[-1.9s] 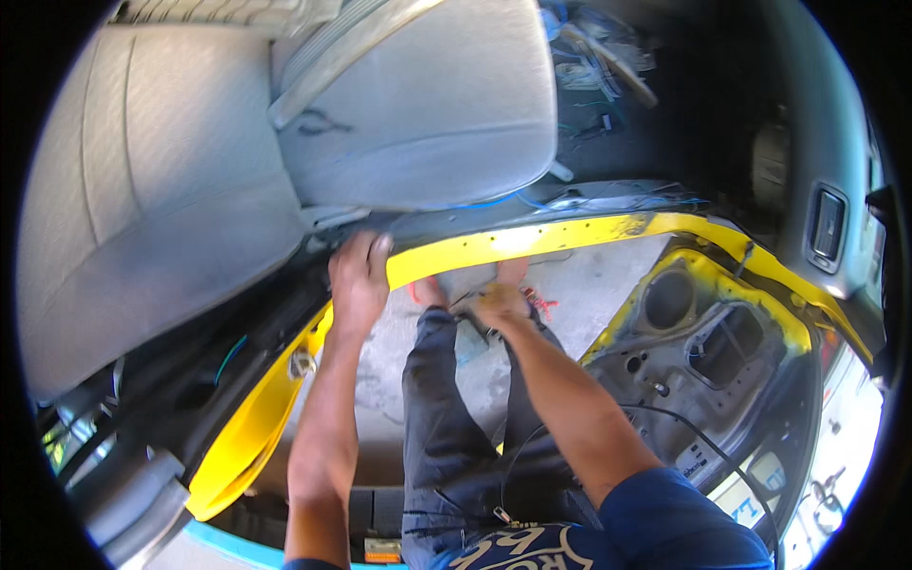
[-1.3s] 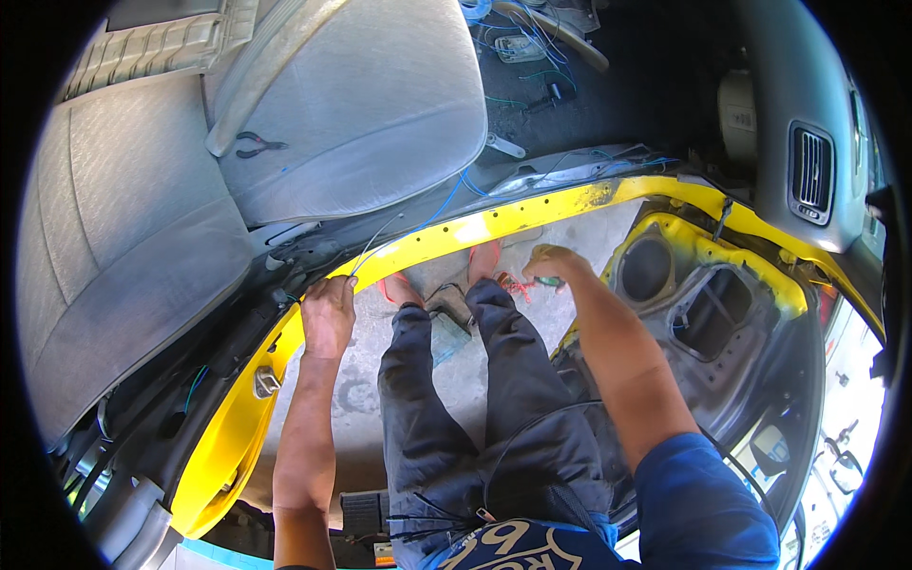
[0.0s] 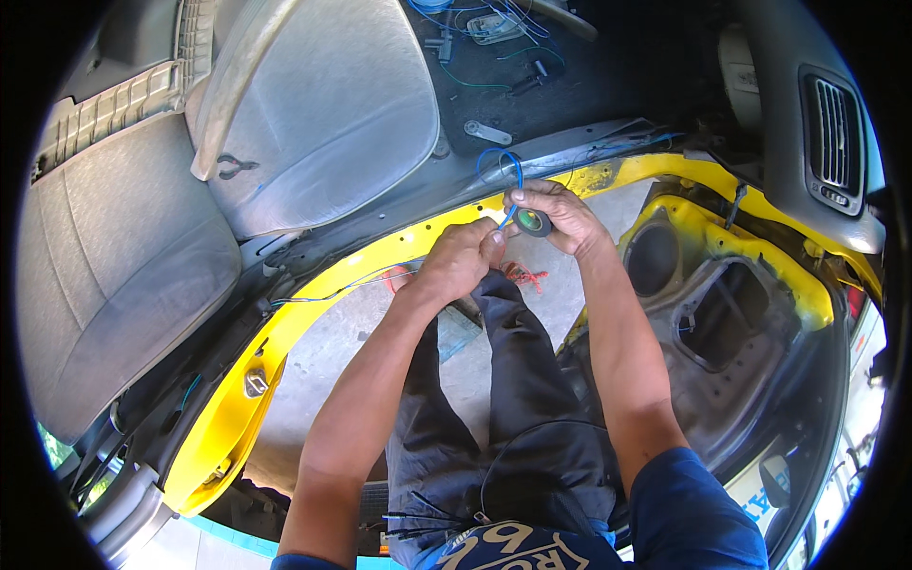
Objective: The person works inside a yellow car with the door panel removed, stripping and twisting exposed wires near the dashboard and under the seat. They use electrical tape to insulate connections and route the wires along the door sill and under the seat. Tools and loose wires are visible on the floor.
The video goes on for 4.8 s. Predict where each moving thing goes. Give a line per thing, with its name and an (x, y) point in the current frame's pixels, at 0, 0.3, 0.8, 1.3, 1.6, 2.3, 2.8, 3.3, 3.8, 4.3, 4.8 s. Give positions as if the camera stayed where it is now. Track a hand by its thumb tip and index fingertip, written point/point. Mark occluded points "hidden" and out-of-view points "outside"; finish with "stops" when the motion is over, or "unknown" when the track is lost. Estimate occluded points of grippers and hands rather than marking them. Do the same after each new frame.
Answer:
black electrical tape roll with green core: (532, 221) (550, 204) (556, 193) (544, 232) (522, 236) (514, 237) (507, 238) (493, 249) (504, 251) (493, 242) (485, 258)
blue and black wire bundle: (509, 217) (510, 204) (489, 199) (500, 198) (495, 217) (484, 225) (484, 223) (457, 218) (470, 225) (474, 229) (476, 234)
left hand: (499, 234)/(495, 233) (478, 228)/(476, 223) (449, 231)/(447, 224) (491, 205)/(492, 204) (509, 231)/(501, 227) (500, 232)/(498, 224) (494, 234)/(484, 233) (469, 223)/(470, 222) (467, 235)/(467, 220) (471, 234)/(475, 236) (471, 243)/(466, 239)
right hand: (520, 185)/(508, 194) (537, 170)/(531, 175) (553, 153)/(545, 159) (569, 178)/(552, 170) (517, 201)/(543, 164) (510, 208)/(528, 165) (507, 203)/(522, 166) (483, 229)/(480, 216) (511, 241)/(508, 234) (496, 239)/(495, 231) (499, 243)/(489, 213)

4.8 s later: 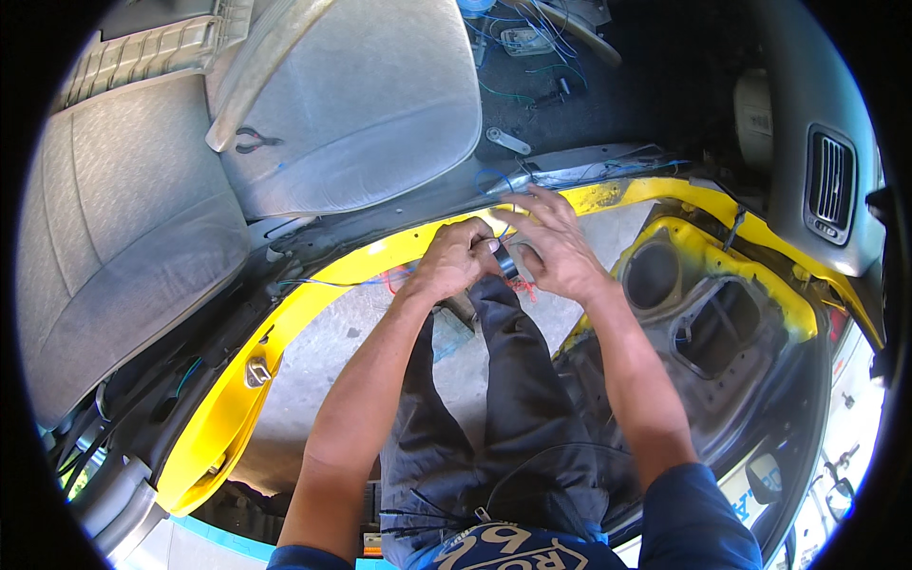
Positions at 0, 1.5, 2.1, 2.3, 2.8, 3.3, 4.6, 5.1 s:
black electrical tape roll with green core: (504, 261) (500, 229) (491, 218) (503, 237) (477, 212) (471, 226) (487, 204) (484, 206)
blue and black wire bundle: (497, 237) (477, 244) (481, 243) (478, 245) (478, 245) (469, 248) (482, 239) (489, 234)
left hand: (492, 245)/(487, 241) (495, 236)/(495, 216) (489, 257)/(474, 206) (500, 257)/(500, 223) (482, 220)/(473, 224) (470, 199)/(469, 230) (492, 215)/(478, 199) (487, 224)/(473, 197)
right hand: (523, 247)/(517, 217) (514, 236)/(511, 246) (507, 242)/(503, 251) (506, 242)/(506, 254) (505, 240)/(501, 246) (496, 249)/(498, 243) (502, 234)/(495, 236) (495, 238)/(492, 238)

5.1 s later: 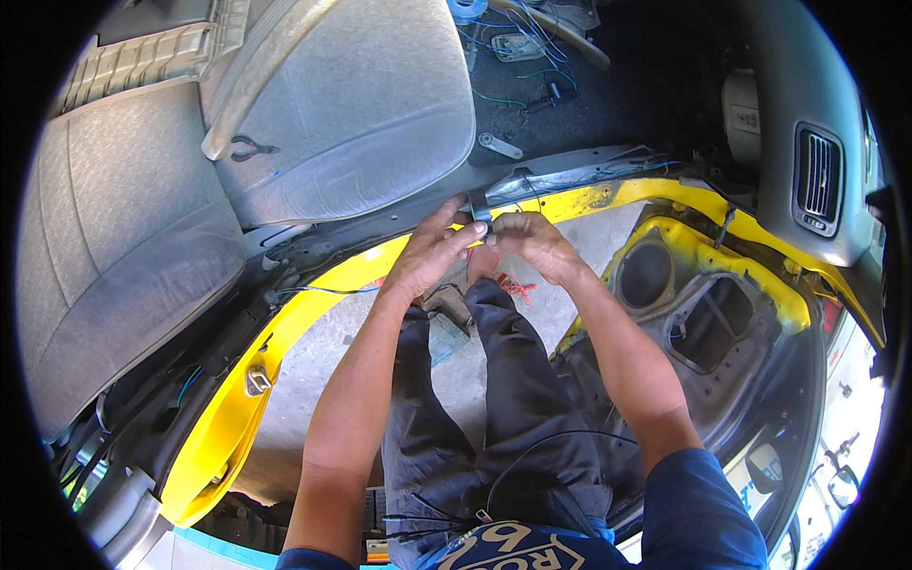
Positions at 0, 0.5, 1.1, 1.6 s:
black electrical tape roll with green core: (479, 211) (479, 216) (479, 209) (494, 260)
left hand: (483, 229)/(467, 202) (483, 225)/(470, 203) (483, 223)/(470, 203) (492, 258)/(486, 211)

